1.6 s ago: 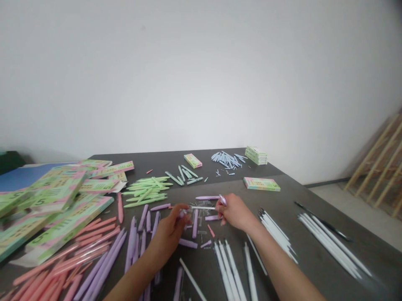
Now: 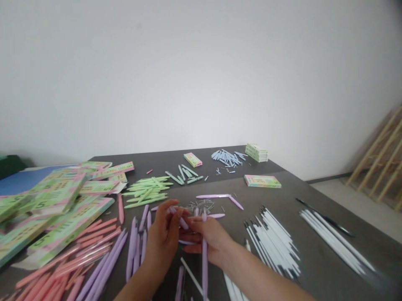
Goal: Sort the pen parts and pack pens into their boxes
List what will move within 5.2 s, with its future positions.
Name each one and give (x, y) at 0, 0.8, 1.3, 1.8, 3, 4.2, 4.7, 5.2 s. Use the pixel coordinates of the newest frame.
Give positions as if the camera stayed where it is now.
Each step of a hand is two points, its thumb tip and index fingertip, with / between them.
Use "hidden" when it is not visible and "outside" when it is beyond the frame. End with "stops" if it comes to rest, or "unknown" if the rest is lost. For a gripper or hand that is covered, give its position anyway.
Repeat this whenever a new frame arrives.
purple pen barrel: (180, 218) (168, 211) (173, 215) (173, 209) (186, 226) (171, 226) (177, 222) (179, 226)
white ink refill: (190, 210) (188, 225) (182, 208) (188, 204) (187, 204) (189, 196) (187, 199) (186, 200)
purple click pen: (205, 251) (205, 250) (208, 247) (207, 245) (205, 249) (214, 233) (213, 233) (212, 214)
left hand: (182, 214)/(177, 204) (167, 201)/(163, 196) (172, 207)/(170, 205) (177, 206)/(167, 193) (198, 228)/(201, 217) (187, 209)/(187, 210) (192, 215)/(195, 215) (192, 216)/(196, 219)
right hand: (185, 219)/(182, 222) (188, 218)/(185, 219) (191, 215)/(190, 214) (194, 212)/(193, 211) (192, 213)/(193, 212) (198, 203)/(196, 204) (197, 206)/(194, 208) (195, 206)/(191, 208)

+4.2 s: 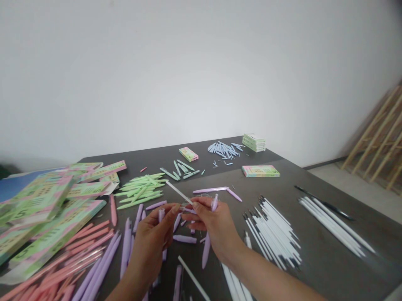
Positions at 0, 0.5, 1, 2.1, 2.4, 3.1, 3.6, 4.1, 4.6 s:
purple pen barrel: (163, 227) (170, 222) (172, 226) (167, 226) (168, 227) (168, 227) (175, 230) (169, 227) (150, 224)
white ink refill: (181, 194) (180, 197) (179, 198) (180, 194) (180, 191) (182, 191) (176, 199) (181, 192) (184, 202)
purple click pen: (210, 232) (209, 231) (207, 210) (212, 208) (214, 207) (214, 206) (207, 210) (209, 223) (219, 202)
left hand: (179, 208)/(180, 208) (186, 213)/(190, 213) (186, 215)/(191, 217) (182, 213)/(186, 213) (184, 212)/(186, 214) (183, 212)/(186, 214) (191, 217)/(193, 222) (184, 214)/(187, 217) (157, 203)/(159, 205)
right hand: (191, 201)/(190, 202) (191, 204)/(188, 206) (189, 204)/(185, 206) (193, 201)/(190, 199) (194, 199)/(192, 199) (194, 197)/(192, 197) (192, 205)/(185, 207) (192, 200)/(190, 199) (200, 204)/(195, 204)

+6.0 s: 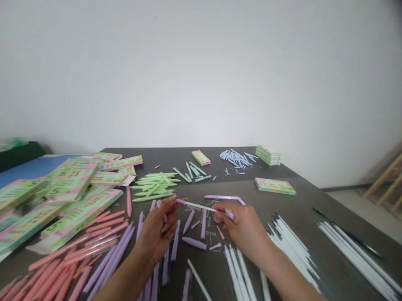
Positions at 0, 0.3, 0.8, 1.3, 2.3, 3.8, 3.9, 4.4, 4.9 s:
purple pen barrel: (163, 213) (162, 212) (162, 211) (160, 211) (173, 220) (184, 240) (185, 241) (187, 242) (184, 228)
white ink refill: (200, 207) (198, 206) (198, 206) (195, 207) (203, 198) (192, 205) (192, 205) (191, 209) (183, 216)
purple click pen: (230, 214) (227, 216) (227, 215) (225, 216) (230, 212) (218, 250) (218, 251) (219, 254) (223, 252)
left hand: (176, 199)/(175, 203) (176, 199)/(173, 203) (175, 198)/(174, 204) (173, 197)/(172, 202) (183, 208)/(183, 209) (192, 210)/(202, 208) (194, 210)/(203, 208) (196, 211)/(207, 209) (185, 209)/(184, 230)
right hand: (221, 214)/(210, 216) (218, 219)/(209, 222) (214, 214)/(207, 215) (211, 215)/(204, 216) (213, 207)/(210, 209) (203, 215)/(198, 212) (201, 216)/(196, 215) (198, 219)/(192, 220) (199, 224)/(192, 228)

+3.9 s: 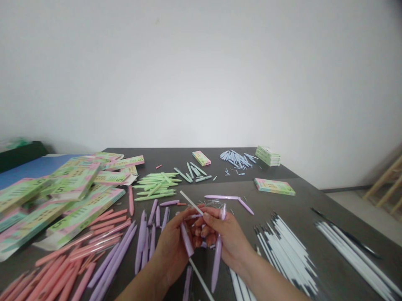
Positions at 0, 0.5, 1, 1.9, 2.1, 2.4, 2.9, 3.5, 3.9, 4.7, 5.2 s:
purple pen barrel: (187, 238) (189, 239) (185, 226) (192, 221) (194, 222) (193, 223) (165, 215) (181, 214) (185, 215) (185, 214) (169, 214)
white ink refill: (193, 204) (192, 208) (185, 214) (187, 213) (184, 219) (181, 225) (189, 226) (195, 222) (199, 217) (197, 217) (196, 223)
purple click pen: (218, 248) (219, 251) (223, 249) (225, 240) (223, 231) (220, 229) (238, 242) (216, 246) (218, 238) (212, 248) (231, 261)
left hand: (195, 209)/(204, 207) (197, 209)/(208, 208) (186, 208)/(185, 228) (187, 205)/(197, 223) (187, 207)/(194, 230) (186, 208)/(195, 224) (167, 199)/(167, 214) (176, 200)/(181, 213) (182, 201)/(187, 212) (184, 201)/(186, 211) (173, 200)/(170, 214)
right hand: (202, 214)/(197, 214) (199, 218)/(193, 219) (200, 222)/(193, 225) (198, 220)/(192, 221) (197, 224)/(190, 218) (196, 229)/(191, 208) (212, 237)/(207, 243) (220, 240)/(209, 244) (229, 233)/(212, 229) (220, 234)/(205, 220) (228, 244)/(210, 237)

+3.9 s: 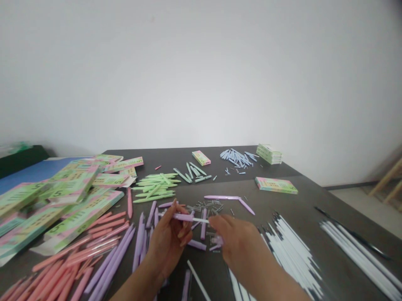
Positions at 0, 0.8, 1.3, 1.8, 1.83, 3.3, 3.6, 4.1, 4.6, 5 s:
purple pen barrel: (183, 217) (182, 217) (166, 217) (170, 219) (170, 219) (168, 212) (169, 209) (175, 207) (173, 208) (171, 209)
white ink refill: (197, 220) (195, 219) (192, 227) (190, 231) (190, 230) (192, 216) (193, 215) (198, 212) (194, 216) (190, 217)
purple click pen: (217, 241) (210, 252) (228, 268) (214, 275) (213, 275) (223, 230) (224, 224) (227, 222) (223, 221) (219, 225)
left hand: (179, 203)/(184, 215) (182, 203)/(183, 214) (170, 202)/(167, 217) (174, 204)/(172, 219) (174, 204)/(174, 219) (176, 200)/(183, 212) (173, 204)/(183, 209) (178, 200)/(191, 206) (180, 202)/(177, 194) (177, 201)/(164, 193)
right hand: (228, 236)/(211, 232) (219, 238)/(203, 223) (225, 249)/(207, 242) (222, 257)/(205, 253) (222, 256)/(205, 251) (209, 221)/(205, 223) (209, 220)/(204, 227) (216, 219)/(210, 226) (208, 220)/(203, 228) (206, 222)/(203, 238)

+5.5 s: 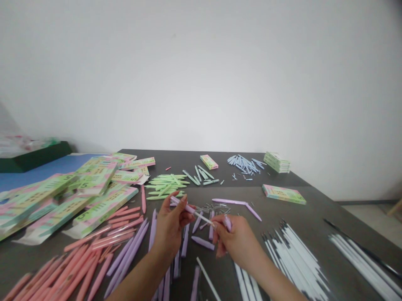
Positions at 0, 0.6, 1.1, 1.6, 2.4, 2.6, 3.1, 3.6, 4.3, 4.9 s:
purple pen barrel: (183, 205) (186, 206) (189, 208) (188, 208) (189, 211) (190, 211) (196, 216) (194, 211) stops
white ink refill: (201, 217) (203, 217) (205, 217) (207, 215) (204, 217) (205, 218) (207, 220) (208, 217) (211, 214) (212, 213)
purple click pen: (228, 224) (237, 249) (227, 227) (234, 221) (226, 231) (223, 231) (227, 234) (227, 226) (237, 217) (233, 221)
left hand: (187, 197)/(181, 192) (193, 201)/(180, 189) (195, 202)/(188, 195) (192, 204)/(190, 201) (193, 206)/(194, 206) (194, 206)/(194, 206) (196, 209)/(200, 211) (198, 207)/(199, 208) (201, 209)/(199, 208) (201, 209)/(198, 207)
right hand: (211, 222)/(210, 236) (211, 219)/(212, 234) (219, 226)/(215, 239) (218, 220)/(210, 208) (223, 234)/(206, 221) (223, 232)/(208, 219) (224, 234)/(207, 221) (225, 230)/(210, 219) (225, 217)/(215, 218) (228, 221)/(217, 224)

